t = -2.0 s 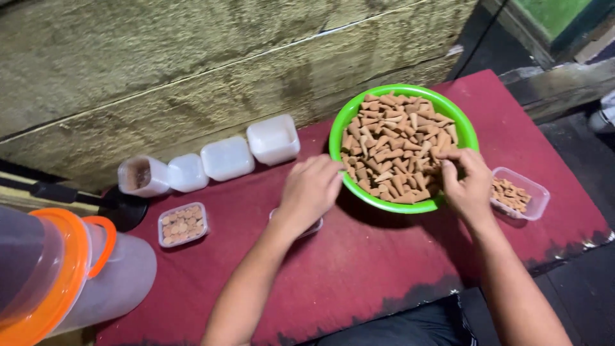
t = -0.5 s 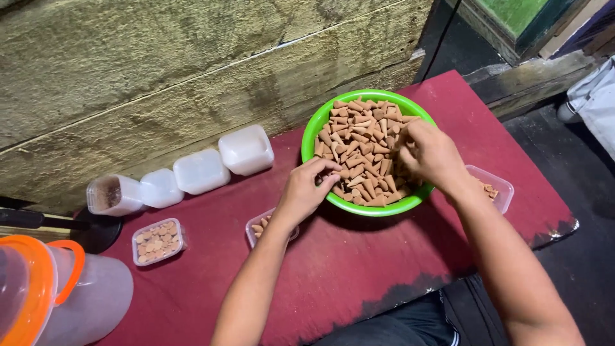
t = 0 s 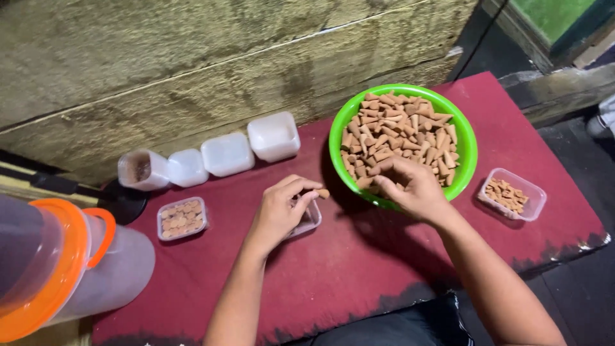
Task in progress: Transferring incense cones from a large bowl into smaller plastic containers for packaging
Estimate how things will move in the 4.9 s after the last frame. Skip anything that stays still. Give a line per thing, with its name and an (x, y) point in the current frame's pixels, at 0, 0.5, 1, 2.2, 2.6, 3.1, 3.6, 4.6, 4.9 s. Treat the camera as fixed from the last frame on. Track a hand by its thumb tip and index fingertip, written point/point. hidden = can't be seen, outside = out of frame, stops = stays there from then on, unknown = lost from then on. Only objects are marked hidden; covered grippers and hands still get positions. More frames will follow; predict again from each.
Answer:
brown incense cone: (322, 193) (290, 216) (295, 217) hidden hidden hidden hidden hidden hidden
brown incense cone: (366, 182) (301, 213) (302, 209) (299, 209) (297, 210) hidden hidden hidden hidden
left hand: (318, 195)/(324, 190) (295, 225)/(297, 221) (297, 225)/(297, 224) (298, 228)/(295, 226) (297, 232)/(294, 226) (249, 202)/(254, 209) (255, 201)/(261, 198) (262, 199)/(266, 208) (261, 200)/(266, 207)
right hand: (377, 177)/(371, 173) (317, 223)/(313, 219) (309, 225)/(313, 223) (308, 223)/(307, 221) (303, 224)/(305, 224) (321, 229)/(335, 231) (334, 222)/(325, 217) (338, 218)/(341, 231) (338, 217)/(342, 229)

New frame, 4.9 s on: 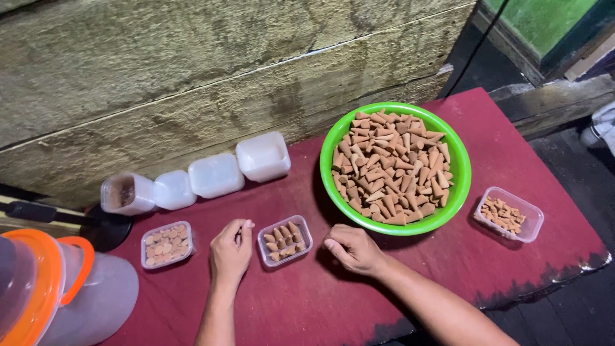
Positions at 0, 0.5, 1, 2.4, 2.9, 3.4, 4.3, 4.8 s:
brown incense cone: hidden hidden hidden hidden hidden (296, 172) (275, 222) (278, 224)
left hand: (247, 222)/(252, 229) (251, 225)/(245, 241) (247, 226)/(245, 236) (360, 179)/(359, 164) (359, 176)/(356, 171) (294, 182)/(303, 161) (287, 219)/(290, 212) (289, 222)/(291, 215)
right hand: (326, 239)/(332, 251) (324, 243)/(332, 251) (326, 242)/(344, 251) (381, 161)/(379, 155) (379, 161)/(384, 151) (389, 147)/(387, 139) (318, 239)/(314, 225) (312, 243)/(310, 234)

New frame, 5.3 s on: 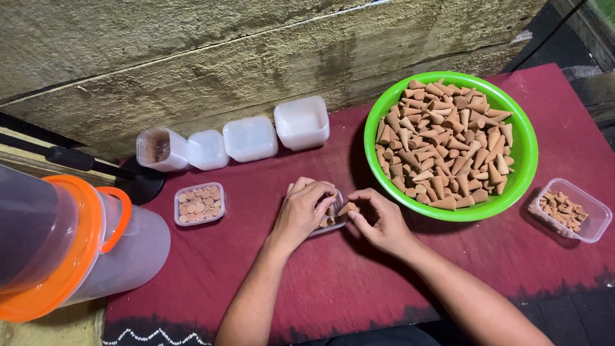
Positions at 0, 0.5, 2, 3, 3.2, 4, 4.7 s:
left hand: (334, 200)/(334, 195) (332, 201)/(331, 198) (332, 200)/(331, 199) (327, 204)/(329, 197) (326, 202)/(328, 198) stops
right hand: (350, 211)/(350, 195) (347, 212)/(348, 200) (344, 212)/(346, 205) (339, 212)/(342, 207) (339, 211)/(340, 208) (337, 207)/(336, 207) (341, 208)/(341, 204)

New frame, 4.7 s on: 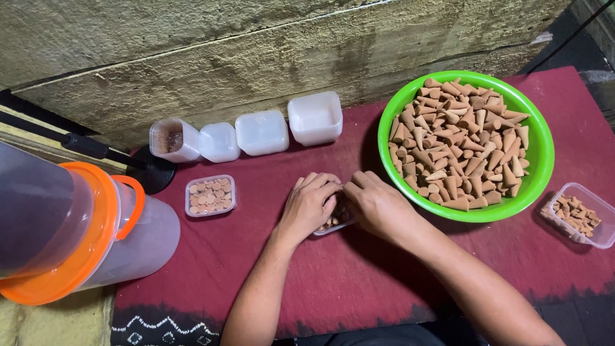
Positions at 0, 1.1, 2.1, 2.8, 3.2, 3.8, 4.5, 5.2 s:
brown incense cone: hidden hidden hidden (348, 190) (346, 209) hidden hidden hidden
brown incense cone: hidden hidden hidden (422, 172) (370, 211) (354, 214) stops
left hand: (334, 198)/(338, 194) (347, 157)/(355, 152) (416, 145)/(420, 132) (348, 188)/(359, 178) (350, 213)/(350, 208) (353, 213)/(350, 210) (350, 212)/(352, 212) (348, 212)/(349, 211)
right hand: (353, 205)/(353, 200) (467, 159)/(465, 159) (476, 142)/(464, 133) (419, 179)/(414, 161) (369, 218)/(366, 207) (354, 221)/(355, 216) stops

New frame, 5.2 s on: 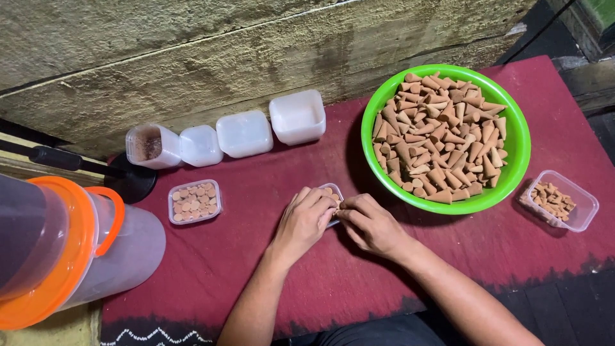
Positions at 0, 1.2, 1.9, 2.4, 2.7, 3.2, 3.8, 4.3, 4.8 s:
brown incense cone: hidden hidden hidden hidden hidden hidden (290, 190) (302, 206) hidden
brown incense cone: hidden hidden hidden hidden hidden (495, 140) (450, 153) (322, 200) hidden
left hand: (333, 210)/(334, 209) (288, 191)/(302, 194) (371, 185)/(379, 186) (428, 161)/(427, 156) (433, 163)/(437, 157) (434, 154)/(443, 143) (289, 194)/(287, 184) (302, 211)/(301, 208) (305, 214)/(303, 214)
right hand: (342, 221)/(339, 215) (365, 230)/(359, 221) (455, 157)/(451, 141) (477, 140)/(481, 131) (487, 139)/(487, 129) (491, 139)/(498, 123) (449, 157)/(459, 137) (322, 203)/(321, 198) (314, 206)/(318, 203)

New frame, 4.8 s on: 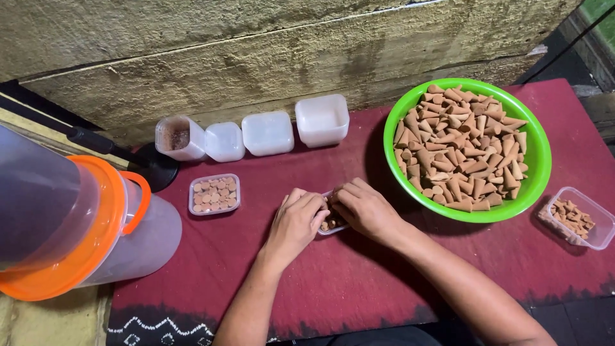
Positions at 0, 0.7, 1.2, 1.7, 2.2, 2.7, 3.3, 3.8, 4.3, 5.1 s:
brown incense cone: hidden hidden hidden hidden hidden hidden (378, 182) (342, 202) (342, 200) hidden
left hand: (326, 213)/(323, 213) (321, 211)/(318, 210) (315, 204)/(298, 221) (345, 178)/(352, 175) (435, 151)/(432, 138) (432, 155)/(429, 149) (350, 188)/(351, 184) (323, 204)/(327, 192) (331, 215)/(336, 207) (330, 215)/(333, 208)
right hand: (334, 207)/(339, 204) (331, 206)/(332, 205) (353, 204)/(361, 206) (481, 177)/(482, 174) (494, 174)/(492, 168) (489, 173)/(492, 161) (380, 186)/(377, 169) (342, 205)/(353, 199) (344, 202)/(348, 197) (345, 202)/(345, 199)

